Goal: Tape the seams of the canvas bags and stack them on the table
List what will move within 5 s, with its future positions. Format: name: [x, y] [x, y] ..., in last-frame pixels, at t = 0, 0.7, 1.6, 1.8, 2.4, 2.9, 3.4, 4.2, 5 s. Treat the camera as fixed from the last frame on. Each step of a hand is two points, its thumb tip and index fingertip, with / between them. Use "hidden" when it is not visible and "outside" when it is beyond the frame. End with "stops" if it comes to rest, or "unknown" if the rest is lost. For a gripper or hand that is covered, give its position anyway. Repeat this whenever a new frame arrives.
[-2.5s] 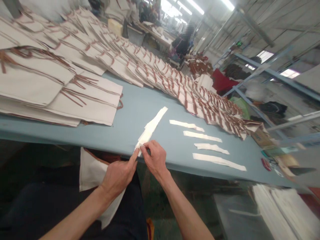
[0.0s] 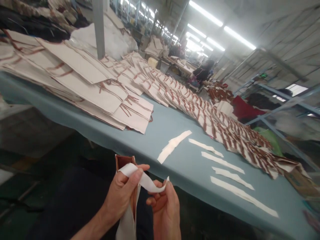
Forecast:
white tape strip: [144, 180] [111, 182] [103, 205] [99, 212] [122, 207] [120, 200] [118, 200] [113, 195] [110, 197]
cream canvas bag with brown lining: [128, 210] [128, 210] [95, 200] [91, 204] [100, 206] [102, 205] [98, 205] [97, 202] [95, 201]
left hand: [143, 170]/[149, 168] [132, 179]/[136, 185] [99, 204]/[91, 216] [90, 216]/[86, 231] [111, 190]/[104, 211] [116, 186]/[97, 211] [111, 187]/[95, 213] [108, 186]/[104, 202] [106, 189]/[98, 207]
right hand: [168, 180]/[159, 182] [117, 185]/[117, 174] [110, 194]/[108, 210] [101, 203]/[101, 217] [119, 201]/[124, 216] [118, 192]/[124, 206] [113, 192]/[120, 205] [113, 187]/[114, 202] [112, 189]/[112, 201]

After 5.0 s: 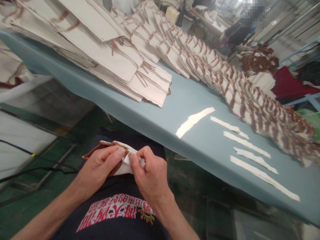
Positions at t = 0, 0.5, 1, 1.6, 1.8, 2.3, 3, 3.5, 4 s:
white tape strip: [132, 160] [131, 163] [133, 170] [137, 181] [137, 189] [134, 186] [134, 210] [124, 209] [123, 212]
cream canvas bag with brown lining: [119, 161] [119, 163] [118, 162] [121, 167] [121, 169] [118, 167] [135, 181] [130, 185] [130, 187]
left hand: [129, 152]/[123, 166] [128, 163]/[127, 168] [125, 163]/[133, 169] [125, 159]/[126, 167] [130, 162]/[124, 175] [132, 161]/[123, 174] [134, 165]/[135, 171] [131, 163]/[118, 174] [126, 162]/[122, 171]

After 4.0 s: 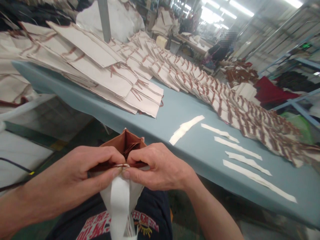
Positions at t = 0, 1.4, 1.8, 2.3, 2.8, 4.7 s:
white tape strip: [120, 208] [127, 209] [130, 212] [129, 214] [128, 219] [123, 215]
cream canvas bag with brown lining: [126, 187] [123, 185] [123, 189] [123, 192] [129, 192] [133, 197]
left hand: [122, 166]/[119, 175] [120, 174]/[126, 169] [129, 169]/[118, 190] [124, 173]/[114, 186] unknown
right hand: [116, 168]/[140, 175] [117, 183]/[136, 180] [119, 192]/[140, 185] [121, 187]/[136, 185] [129, 183]/[139, 187] [126, 197]/[135, 189]

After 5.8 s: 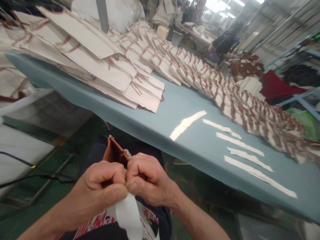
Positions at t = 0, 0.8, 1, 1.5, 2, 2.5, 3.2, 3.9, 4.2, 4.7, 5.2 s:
white tape strip: [130, 220] [134, 202] [132, 198] [127, 188] [123, 178] [108, 200] [108, 197] hidden hidden hidden hidden
cream canvas bag with brown lining: [124, 193] [138, 178] [131, 183] [131, 179] [159, 186] [146, 192] [143, 189] [141, 181] [145, 180] [141, 185] [138, 188]
left hand: [129, 188]/[105, 199] [134, 159]/[115, 175] unknown
right hand: [119, 193]/[135, 188] [146, 140]/[138, 144] [153, 142]/[143, 148] [159, 152]/[166, 160] [185, 146]/[197, 156] [161, 160]/[176, 163] [155, 155]/[168, 160] [156, 155]/[164, 163] [155, 153]/[156, 155] [153, 154]/[150, 159] [157, 154]/[153, 162]

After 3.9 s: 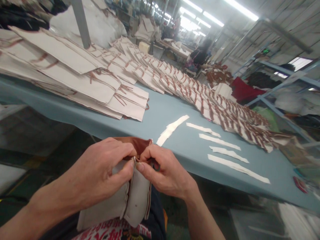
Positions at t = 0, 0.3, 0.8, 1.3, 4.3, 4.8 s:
cream canvas bag with brown lining: [122, 192] [127, 191] [123, 196] [121, 200] [114, 206] [114, 210]
left hand: [130, 159]/[129, 169] [129, 161]/[128, 172] [133, 164]/[129, 176] [130, 166]/[129, 179] unknown
right hand: [136, 164]/[145, 170] [137, 162]/[138, 164] [135, 163]/[133, 168] [140, 162]/[136, 171] [119, 177]/[135, 176] [122, 170]/[127, 180]

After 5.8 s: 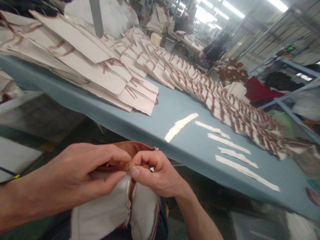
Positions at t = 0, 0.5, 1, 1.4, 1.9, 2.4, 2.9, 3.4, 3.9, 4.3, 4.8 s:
white tape strip: hidden hidden [90, 195] [95, 185] hidden hidden hidden hidden hidden hidden hidden
cream canvas bag with brown lining: [118, 203] [118, 199] [120, 203] [124, 196] [132, 177] [131, 178] [127, 188] [123, 185] [125, 182] [125, 188] [123, 189]
left hand: [118, 167]/[122, 172] [126, 162]/[114, 175] [132, 161]/[114, 169] [127, 154]/[120, 163] [141, 151]/[121, 166] [132, 157]/[120, 168] [137, 159]/[123, 180] [140, 179]/[125, 199] [140, 175]/[118, 191] [139, 158]/[122, 179] [118, 145]/[98, 164]
right hand: [115, 181]/[133, 179] [128, 174]/[136, 177] [127, 170]/[134, 180] [137, 168]/[132, 174] [143, 158]/[143, 161] [141, 156]/[143, 167] [134, 148]/[140, 165] [139, 162]/[137, 177] [140, 150]/[138, 166] [151, 134]/[143, 152] [146, 156]/[157, 161]

